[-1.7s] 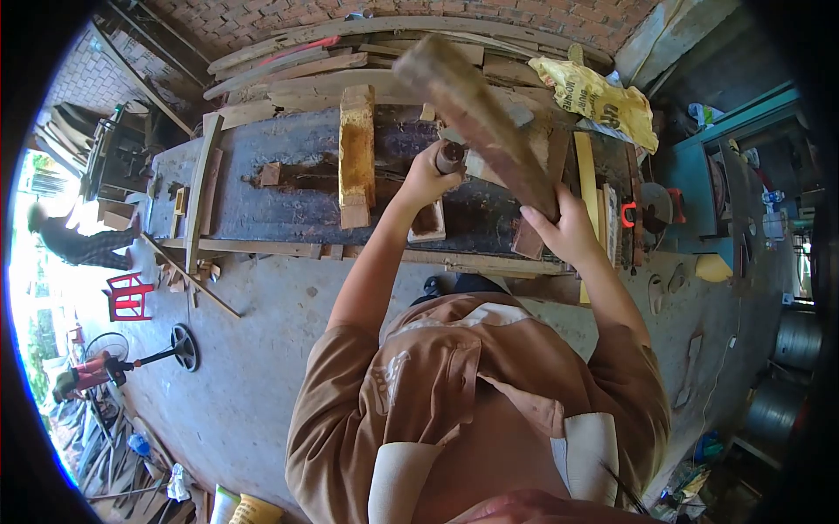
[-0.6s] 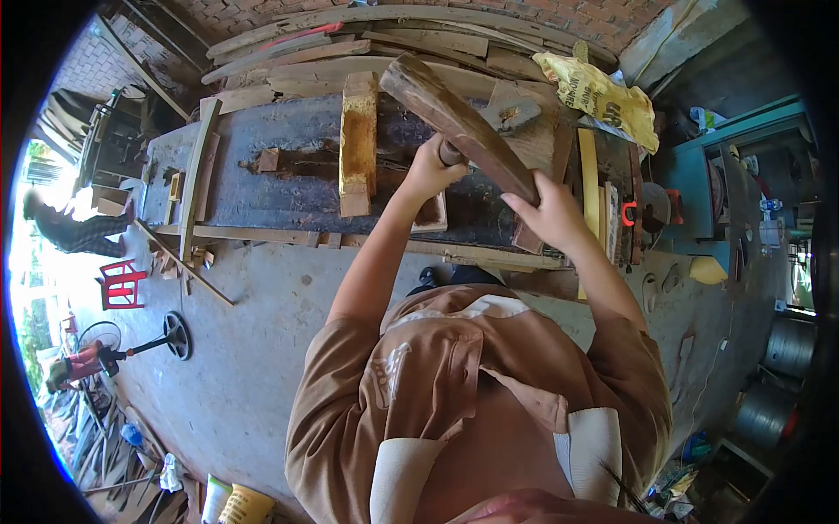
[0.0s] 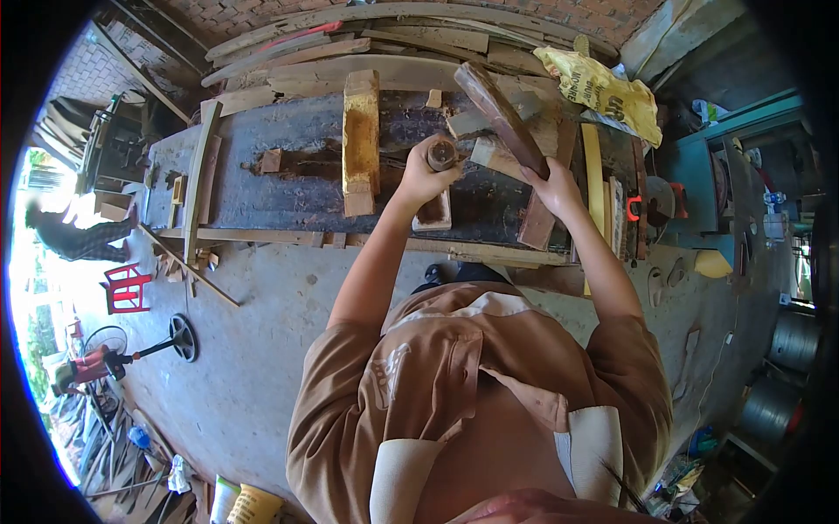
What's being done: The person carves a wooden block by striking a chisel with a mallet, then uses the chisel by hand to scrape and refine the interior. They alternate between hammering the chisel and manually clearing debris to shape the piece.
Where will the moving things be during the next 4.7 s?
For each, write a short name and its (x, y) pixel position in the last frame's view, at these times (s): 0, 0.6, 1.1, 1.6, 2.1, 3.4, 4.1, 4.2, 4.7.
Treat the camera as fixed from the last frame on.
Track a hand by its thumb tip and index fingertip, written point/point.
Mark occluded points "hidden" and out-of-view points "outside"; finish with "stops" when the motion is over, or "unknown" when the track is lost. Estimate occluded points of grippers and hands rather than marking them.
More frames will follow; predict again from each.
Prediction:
wooden-handled chisel: (439, 164) (452, 157) (451, 156) (444, 149) (438, 148) (466, 148) (463, 160) (461, 161) (436, 154)
left hand: (461, 167)/(453, 159) (480, 160)/(467, 154) (477, 162)/(465, 155) (453, 192)/(429, 148) (444, 231)/(416, 180) (453, 222)/(412, 181) (442, 228)/(410, 187) stops
right hand: (523, 169)/(538, 167) (531, 149)/(549, 138) (534, 138)/(551, 109) (428, 152)/(432, 136) (423, 137)/(427, 123) (467, 127)/(485, 118) (467, 139)/(481, 131) (461, 140)/(477, 132) (421, 137)/(435, 125)

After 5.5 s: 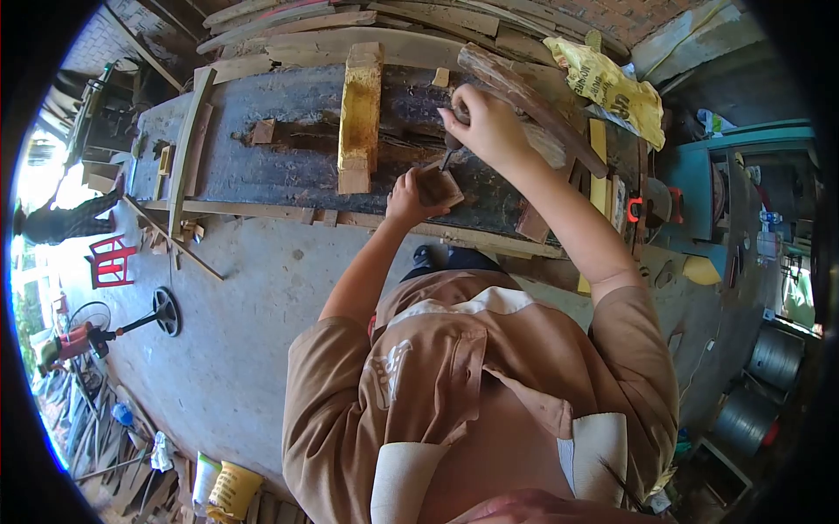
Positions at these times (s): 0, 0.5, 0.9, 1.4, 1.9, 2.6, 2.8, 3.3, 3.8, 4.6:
long wooden mallet club: (536, 106) (536, 106) (536, 106) (527, 99) (526, 99) (527, 99) (528, 100) (599, 82) (581, 91) (567, 90)
wooden-handled chisel: (454, 139) (424, 147) (442, 136) (439, 137) (441, 141) (445, 139) (453, 137) (472, 135) (467, 133) (467, 130)
left hand: (445, 213)/(414, 167) (456, 149)/(450, 130) (468, 130)/(465, 119) (459, 140)/(454, 137) (460, 145)/(458, 142) (463, 147)/(463, 142) (471, 147)/(471, 143) (486, 148)/(482, 144) (480, 148)/(477, 143) (482, 143)/(477, 137)
right hand: (441, 114)/(460, 105) (407, 136)/(423, 120) (426, 130)/(442, 101) (537, 115)/(556, 100) (534, 121)/(553, 108) (532, 122)/(553, 112) (531, 123)/(552, 114) (599, 130)/(599, 118) (578, 167)/(592, 147) (567, 167)/(589, 152)

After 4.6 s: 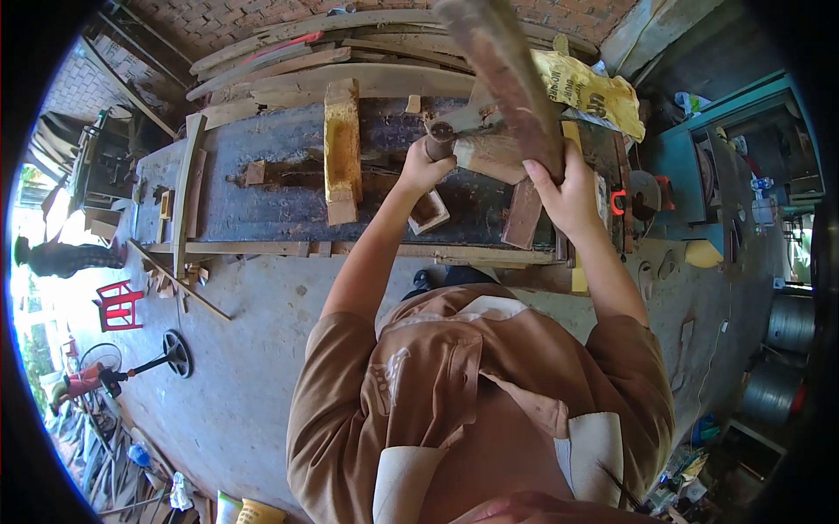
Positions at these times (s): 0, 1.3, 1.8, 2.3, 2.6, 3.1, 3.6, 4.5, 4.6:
long wooden mallet club: (515, 94) (507, 113) (495, 107) (495, 102) (500, 111) stops
wooden-handled chisel: (437, 149) (443, 159) (444, 159) (444, 158) (446, 155) (468, 162) (459, 184) (445, 160) (438, 159)
left hand: (452, 160)/(446, 155) (463, 166)/(456, 158) (460, 170)/(458, 153) (460, 170)/(459, 152) (462, 171)/(454, 139) (439, 231)/(414, 179) (432, 233)/(418, 180) (442, 224)/(416, 177) (441, 224)/(416, 179)
right hand: (520, 165)/(543, 147) (523, 158)/(544, 152) (501, 125)/(521, 120) (494, 99)/(507, 85) (438, 154)/(439, 133) (484, 151)/(485, 141) (475, 183)/(476, 175) (452, 155)/(454, 143) (451, 148)/(450, 137)

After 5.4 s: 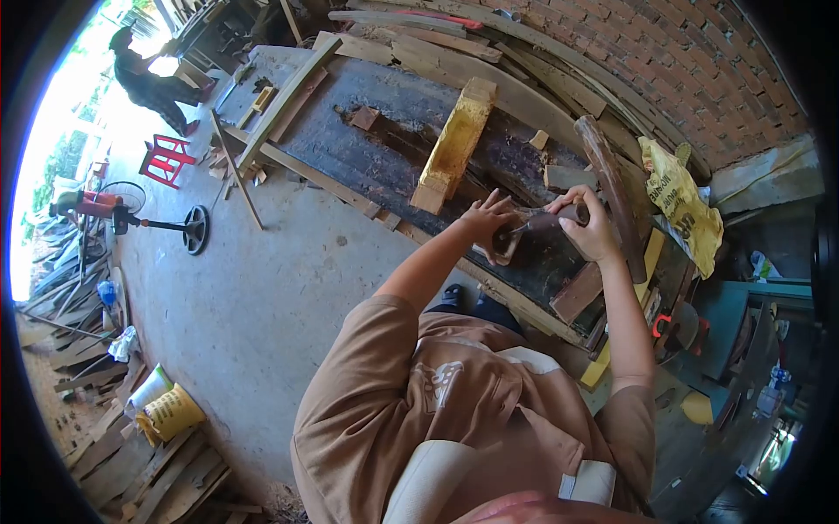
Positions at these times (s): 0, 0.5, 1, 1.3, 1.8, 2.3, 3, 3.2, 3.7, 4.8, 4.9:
long wooden mallet club: (617, 194) (617, 194) (617, 194) (617, 194) (617, 194) (611, 184) (616, 186) (600, 190) (647, 190) (599, 197) (616, 196)
wooden-handled chisel: (543, 220) (565, 214) (550, 217) (545, 216) (542, 221) (535, 207) (545, 200) (540, 194) (550, 204) stops
right hand: (563, 220)/(566, 200) (604, 192)/(604, 200) (558, 205)/(560, 211) (545, 203)/(546, 209) (556, 201)/(552, 181) (606, 208)/(630, 204) (598, 247)/(622, 225) (604, 258)/(621, 242) (627, 252)/(647, 233) (609, 252)/(626, 233) (614, 254)/(631, 244)

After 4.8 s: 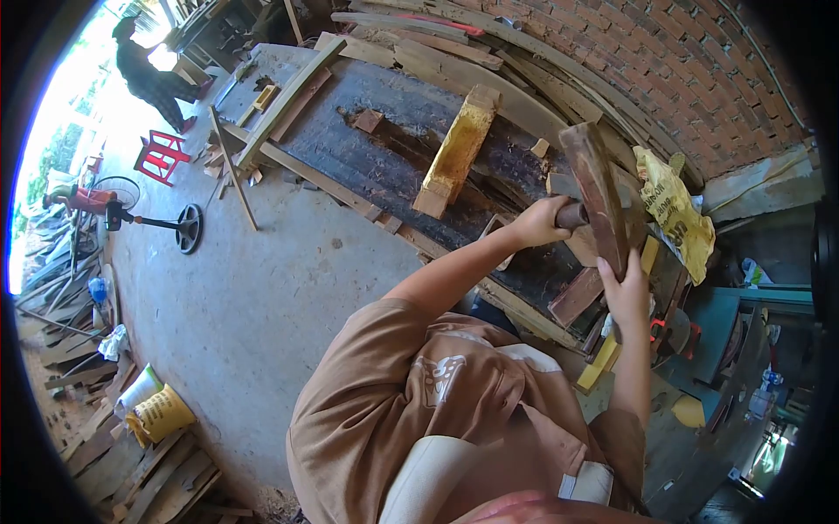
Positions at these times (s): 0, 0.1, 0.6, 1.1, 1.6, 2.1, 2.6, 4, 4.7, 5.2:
long wooden mallet club: (603, 206) (619, 205) (623, 200) (622, 200) (621, 205) (625, 201) (607, 186) (613, 199) stops
wooden-handled chisel: (558, 220) (557, 216) (554, 217) (560, 221) (556, 218) (556, 218) (556, 216) (540, 192) (535, 188) (562, 211)
left hand: (569, 234)/(574, 210) (566, 232)/(570, 209) (566, 230)/(570, 208) (569, 235)/(572, 214) (568, 232)/(573, 207) (567, 230)/(571, 206) (567, 227)/(570, 206) (500, 274)/(512, 218) stops
right hand: (612, 258)/(628, 240) (617, 260)/(632, 250) (616, 258)/(632, 250) (612, 256)/(627, 248) (621, 230)/(638, 229) (621, 223)/(641, 209) (606, 207)/(622, 189) (537, 165)/(549, 152) (524, 159)/(545, 146) (564, 187)/(593, 183)

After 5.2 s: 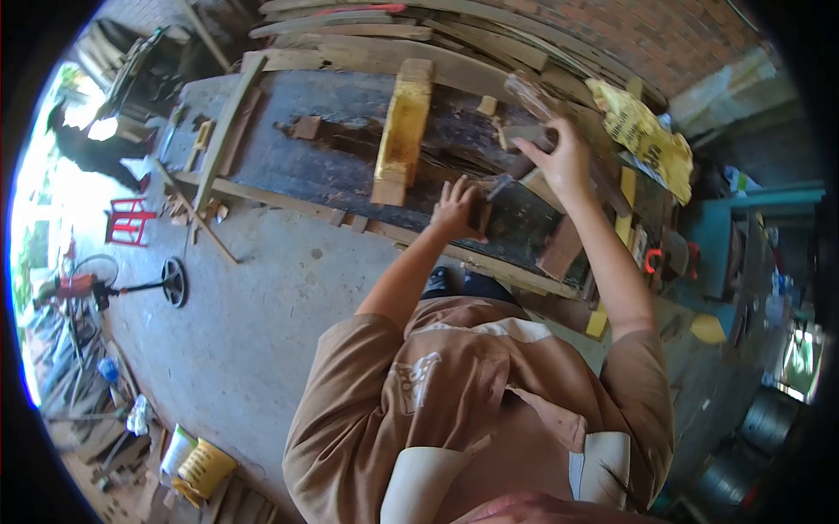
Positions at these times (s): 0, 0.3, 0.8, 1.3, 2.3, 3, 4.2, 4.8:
long wooden mallet club: (577, 138) (577, 138) (577, 138) (577, 138) (577, 138) (564, 131) (649, 150) (554, 175)
wooden-handled chisel: (520, 168) (517, 173) (510, 180) (516, 186) (501, 179) (519, 190) (512, 177) (510, 176)
left hand: (481, 243)/(474, 186) (489, 241)/(471, 186) (492, 240)/(463, 190) (494, 239)/(462, 192) (522, 194)/(517, 171) (545, 197)/(532, 183) (538, 186)/(531, 171) (538, 186)/(531, 170)
right hand: (517, 142)/(546, 129) (517, 142)/(542, 133) (514, 159)/(535, 146) (525, 163)/(545, 154) (488, 184)/(514, 155) (557, 155)/(581, 133) (621, 214)/(629, 192) (567, 232)/(586, 211)

